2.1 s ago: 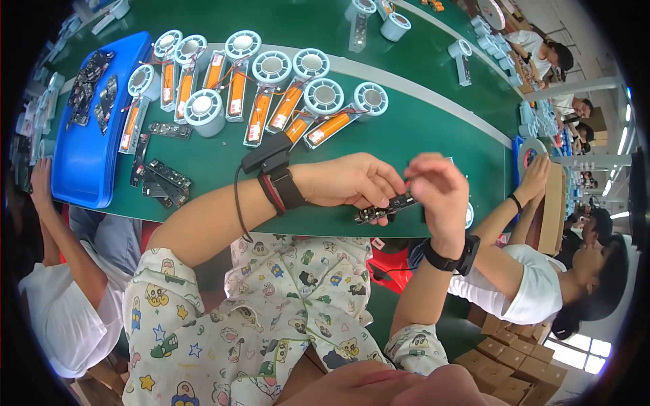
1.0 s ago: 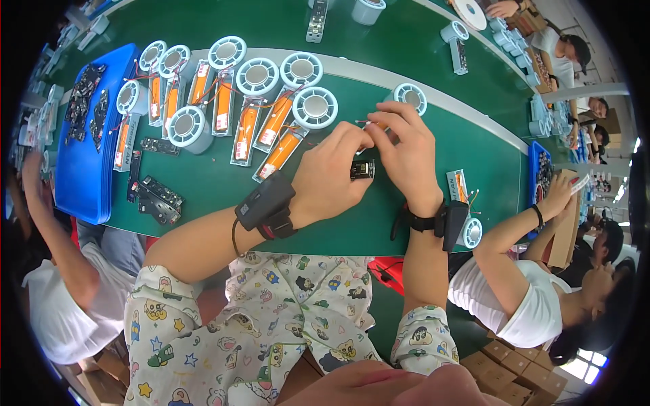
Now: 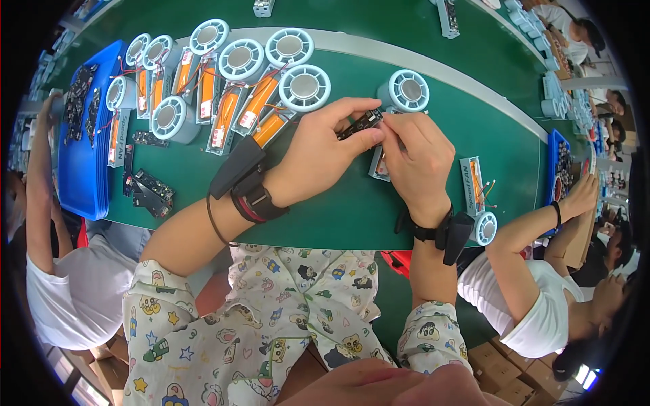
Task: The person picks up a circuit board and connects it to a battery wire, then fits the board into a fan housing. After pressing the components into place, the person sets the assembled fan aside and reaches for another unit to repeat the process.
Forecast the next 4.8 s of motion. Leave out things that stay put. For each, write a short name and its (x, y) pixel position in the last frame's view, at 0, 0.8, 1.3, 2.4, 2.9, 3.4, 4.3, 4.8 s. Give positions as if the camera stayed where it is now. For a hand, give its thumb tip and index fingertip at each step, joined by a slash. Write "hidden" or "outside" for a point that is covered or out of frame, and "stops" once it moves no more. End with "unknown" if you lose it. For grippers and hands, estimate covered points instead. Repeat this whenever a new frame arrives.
light blue handheld fan housing with orange battery: (400, 112) (394, 124) (396, 116) (392, 131) stops
narrow black circuit board: (360, 125) (355, 134) (365, 123) (372, 123) (370, 129) (384, 136) (364, 141) (374, 140)
left hand: (376, 136)/(377, 107) (368, 136)/(373, 126) (365, 133)/(373, 111) (374, 132)/(384, 108) (374, 137)/(388, 111) (376, 144)/(389, 120) (366, 151)/(378, 128) (368, 149)/(388, 126)
right hand: (386, 123)/(389, 118) (381, 132)/(384, 119) (377, 160)/(382, 147) (402, 123)/(405, 105) (401, 129)/(398, 121) (396, 137)/(406, 136) (395, 137)/(395, 128) (392, 137)/(396, 128)

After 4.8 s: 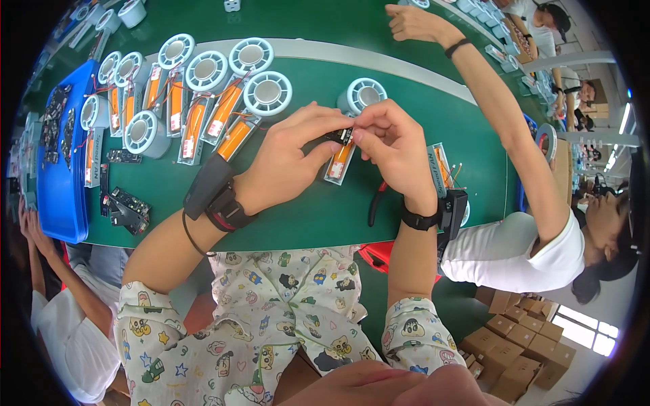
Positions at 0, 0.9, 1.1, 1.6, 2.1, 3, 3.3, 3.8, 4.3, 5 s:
light blue handheld fan housing with orange battery: (354, 122) (359, 120) (358, 123) (356, 120) (362, 121) (358, 118) (361, 119) (359, 112) (366, 47) hidden
narrow black circuit board: (338, 136) (338, 141) (339, 137) (341, 129) (336, 135) (348, 164) (349, 164) (347, 152) hidden hidden
left hand: (333, 145)/(350, 121) (325, 154)/(351, 133) (326, 154)/(349, 130) (350, 142)/(354, 122) (359, 146)/(354, 130) (357, 135)/(350, 127) (365, 135)/(355, 132) (371, 137)/(357, 133) (374, 122)/(366, 122) (374, 163)/(379, 156)
right hand: (355, 132)/(358, 122) (353, 148)/(360, 131) (352, 146)/(365, 132) (361, 139)/(361, 122) (372, 128)/(373, 124) (371, 146)/(371, 131) (376, 141)/(377, 128) (368, 155)/(379, 135) (382, 73)/(388, 56) (236, 5)/outside

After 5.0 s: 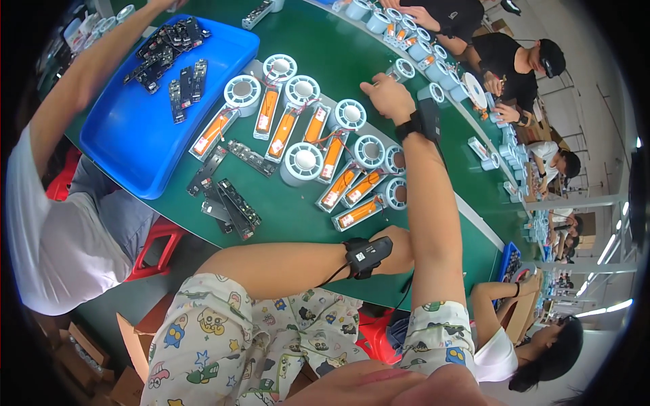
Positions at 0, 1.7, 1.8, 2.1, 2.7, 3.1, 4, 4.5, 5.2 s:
light blue handheld fan housing with orange battery: (396, 74) (438, 224) (438, 225) (442, 230) (442, 230) (443, 228) (446, 224) (444, 227) (445, 230)
narrow black circuit board: hidden hidden hidden (405, 246) (407, 221) (409, 224) (415, 227) stops
left hand: (413, 254)/(416, 250) (412, 245)/(414, 240) (413, 245)/(414, 240) (416, 230)/(413, 236) (408, 227)/(416, 210) (415, 232)/(418, 217) (420, 239)/(422, 217) (418, 230)/(421, 216) (418, 238)/(423, 220)
right hand: (368, 86)/(378, 78) (277, 219)/(274, 205) (280, 223)/(277, 209) (423, 263)/(427, 261) (435, 239)/(441, 232) (425, 236)/(432, 227) (424, 236)/(428, 229) (425, 237)/(429, 231) (422, 236)/(426, 234)

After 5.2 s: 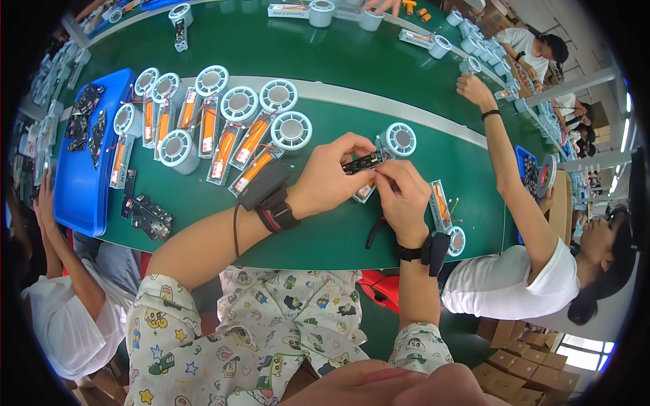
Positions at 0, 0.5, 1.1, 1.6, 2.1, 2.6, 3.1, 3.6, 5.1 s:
light blue handheld fan housing with orange battery: (391, 152) (386, 159) (384, 160) (386, 159) (383, 169) (384, 165) (369, 159) (381, 169) (384, 169)
narrow black circuit board: (363, 162) (361, 154) (370, 157) (372, 160) (375, 160) (378, 159) (362, 158) (363, 168) (375, 178)
left hand: (372, 175)/(370, 151) (366, 164)/(365, 141) (369, 161)/(373, 153) (370, 165)/(371, 160) (375, 177)/(369, 177) (377, 171)/(379, 152) (355, 168)/(366, 148) (359, 174)/(373, 157) (366, 184)/(379, 170)
right hand: (377, 171)/(380, 167) (380, 173)/(384, 163) (381, 164)/(385, 161) (378, 167)/(385, 164) (383, 174)/(382, 166) (411, 160)/(407, 148) (381, 168)/(386, 162) (380, 172)/(385, 164) (386, 170)/(384, 158)

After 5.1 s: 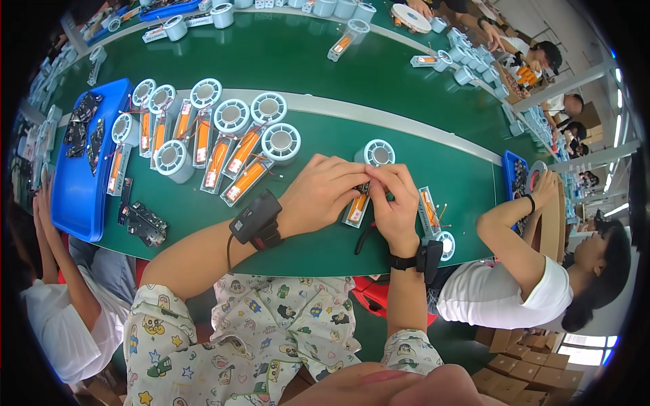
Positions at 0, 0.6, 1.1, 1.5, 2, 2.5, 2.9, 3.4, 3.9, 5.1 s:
light blue handheld fan housing with orange battery: (370, 177) (367, 178) (369, 179) (369, 178) (369, 185) (364, 185) (362, 189) (373, 188) (365, 190) (360, 185)
narrow black circuit board: (363, 187) (351, 175) (350, 176) (346, 179) (349, 176) (351, 185) (355, 188) (351, 180) (356, 183) (363, 213)
left hand: (354, 193)/(366, 179) (348, 182)/(362, 166) (348, 183)/(364, 169) (345, 184)/(363, 173) (343, 193)/(364, 190) (343, 194)/(365, 191) (348, 195)/(370, 189) (354, 187)/(366, 173) (363, 191)/(365, 175) (369, 191)/(365, 179)
right hand: (374, 178)/(370, 167) (370, 179)/(371, 173) (367, 183)/(367, 174) (367, 182)/(374, 169) (363, 192)/(366, 177) (364, 194)/(374, 188) (369, 195)/(381, 187) (371, 188)/(370, 177) (368, 186)/(372, 181) (381, 188)/(382, 182)

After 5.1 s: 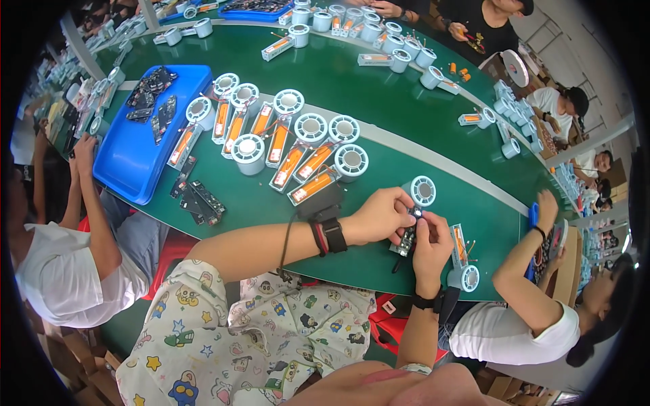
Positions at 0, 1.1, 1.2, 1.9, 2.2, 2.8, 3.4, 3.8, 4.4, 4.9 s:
light blue handheld fan housing with orange battery: (414, 208) (403, 166) (387, 133) (163, 97) stops
narrow black circuit board: (408, 235) hidden hidden (261, 63) stops
bunch of black circuit boards: (202, 204) (202, 204) (202, 204) (201, 206) (218, 196) (271, 168) (214, 204) (234, 158) (423, 220) hidden
left hand: (413, 220)/(411, 209) (421, 244)/(418, 225) (423, 250)/(421, 235) (410, 248)/(415, 242) (420, 267)/(426, 261) (422, 250)/(427, 239) (427, 249)/(434, 233) (437, 257)/(446, 239) (427, 241)/(430, 213) (400, 284)/(412, 274)
right hand: (423, 220)/(425, 214) (420, 180)/(433, 173) (411, 137)/(419, 128) (217, 201)/(206, 188) (229, 200)/(214, 181) (281, 171)/(264, 158) (221, 212)/(208, 200) (239, 164)/(228, 149) (429, 216)/(436, 198) (287, 7)/outside

